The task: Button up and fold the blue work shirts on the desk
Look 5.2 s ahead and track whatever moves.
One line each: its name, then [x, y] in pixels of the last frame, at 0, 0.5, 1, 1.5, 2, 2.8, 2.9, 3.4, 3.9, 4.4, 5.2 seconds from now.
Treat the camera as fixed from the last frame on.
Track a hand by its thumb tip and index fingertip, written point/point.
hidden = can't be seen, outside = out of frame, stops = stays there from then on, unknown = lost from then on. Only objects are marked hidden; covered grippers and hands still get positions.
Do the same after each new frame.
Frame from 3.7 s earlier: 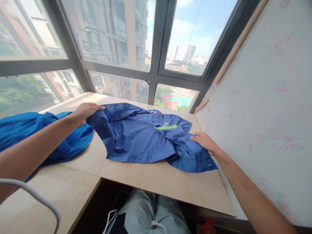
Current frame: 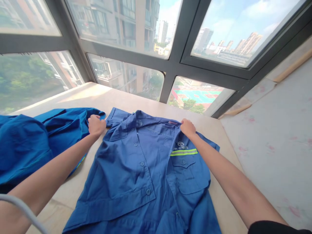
blue short-sleeved work shirt with neon stripes: [154, 166] [154, 166] [156, 167] [154, 164] [159, 153] [159, 155] [158, 156] [159, 153] [158, 154] stops
left hand: [107, 121]/[103, 118] [138, 119]/[135, 117] [161, 143]/[162, 144] [135, 121]/[133, 114] [132, 101]/[129, 101] [151, 164]/[145, 155] [149, 160]/[146, 156] [150, 168]/[144, 166] [145, 170]/[144, 173] [148, 182]/[145, 183] [142, 206]/[145, 200]
right hand: [184, 125]/[181, 122] [180, 127]/[183, 124] [169, 127]/[170, 124] [183, 129]/[181, 125] [196, 117]/[197, 117] [163, 142]/[160, 136] [159, 136]/[159, 131] [159, 125]/[160, 124] [153, 122]/[155, 123] [155, 119]/[158, 121] [158, 121]/[159, 122]

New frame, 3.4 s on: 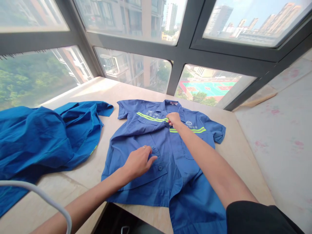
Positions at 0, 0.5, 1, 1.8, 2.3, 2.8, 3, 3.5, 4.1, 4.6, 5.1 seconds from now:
left hand: [156, 158]/[150, 156] [151, 160]/[150, 163] [154, 171]/[151, 172] [147, 192]/[151, 187] [148, 165]/[147, 146] [149, 171]/[151, 151] unknown
right hand: [166, 118]/[167, 117] [159, 114]/[161, 115] [161, 111]/[164, 113] [165, 113]/[166, 114] [183, 134]/[175, 125] [181, 117]/[178, 117] [183, 119]/[174, 113] [183, 107]/[179, 108] [181, 105]/[179, 101] [175, 121]/[169, 114] [176, 110]/[174, 111]

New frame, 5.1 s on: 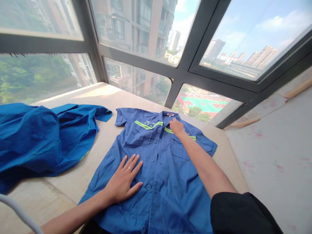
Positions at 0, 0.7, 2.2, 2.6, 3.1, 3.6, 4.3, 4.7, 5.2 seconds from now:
blue short-sleeved work shirt with neon stripes: [158, 156] [158, 158] [157, 173] [160, 171] [163, 173] [163, 171] [163, 173] [162, 181] [161, 189]
left hand: [140, 183]/[144, 162] [141, 183]/[143, 162] outside/[143, 207] [119, 217]/[124, 204] [135, 214]/[125, 218] [147, 228]/[151, 209] [141, 221]/[144, 221] outside outside/[144, 231]
right hand: [172, 123]/[171, 124] [168, 135]/[169, 123] [167, 232]/[160, 220] outside/[209, 218] [213, 217]/[212, 226] [196, 232]/[188, 212] unknown

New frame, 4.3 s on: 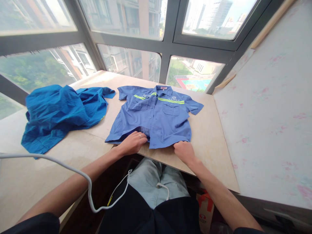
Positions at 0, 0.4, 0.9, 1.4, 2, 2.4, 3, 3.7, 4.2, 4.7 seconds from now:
left hand: [143, 141]/[145, 143] [145, 152]/[143, 151] [144, 147]/[145, 144] [147, 127]/[147, 121] stops

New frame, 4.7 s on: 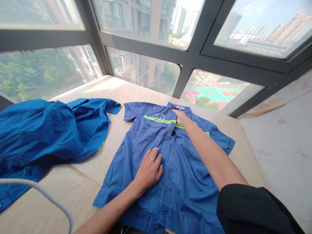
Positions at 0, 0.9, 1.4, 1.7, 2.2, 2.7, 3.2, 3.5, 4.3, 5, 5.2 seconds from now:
blue short-sleeved work shirt with neon stripes: [170, 153] [169, 154] [171, 157] [173, 159] [174, 160] [175, 160] [173, 160] [174, 162] [175, 167] [181, 175] [179, 170]
left hand: [161, 166]/[162, 156] [161, 176]/[163, 171] [150, 214]/[148, 213] [154, 223]/[155, 210] [160, 203]/[154, 202] [153, 207]/[152, 200] [152, 226]/[159, 211] [150, 222]/[154, 213] [154, 225]/[148, 220] [171, 230]/[163, 210] [173, 232]/[169, 216]
right hand: [170, 110]/[170, 111] [166, 207]/[163, 182] [174, 213]/[172, 192] [175, 214]/[173, 192] [176, 216]/[173, 193] [176, 217]/[173, 195] [176, 220]/[165, 202] [174, 210]/[161, 203] [171, 222]/[164, 217] [187, 233]/outside [185, 230]/outside

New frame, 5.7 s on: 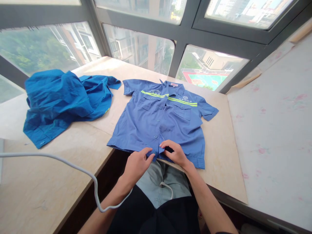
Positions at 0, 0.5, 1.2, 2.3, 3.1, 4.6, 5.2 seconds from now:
left hand: [154, 155]/[153, 151] [151, 159]/[152, 155] [152, 148]/[160, 147] [155, 152]/[158, 151] [156, 154]/[157, 150] [156, 153]/[154, 152] [155, 153]/[153, 151]
right hand: [163, 150]/[162, 149] [157, 150]/[153, 149] [160, 152]/[158, 152] [162, 152]/[160, 151] [160, 150]/[157, 150] [154, 151]/[151, 145] [158, 154]/[158, 150]

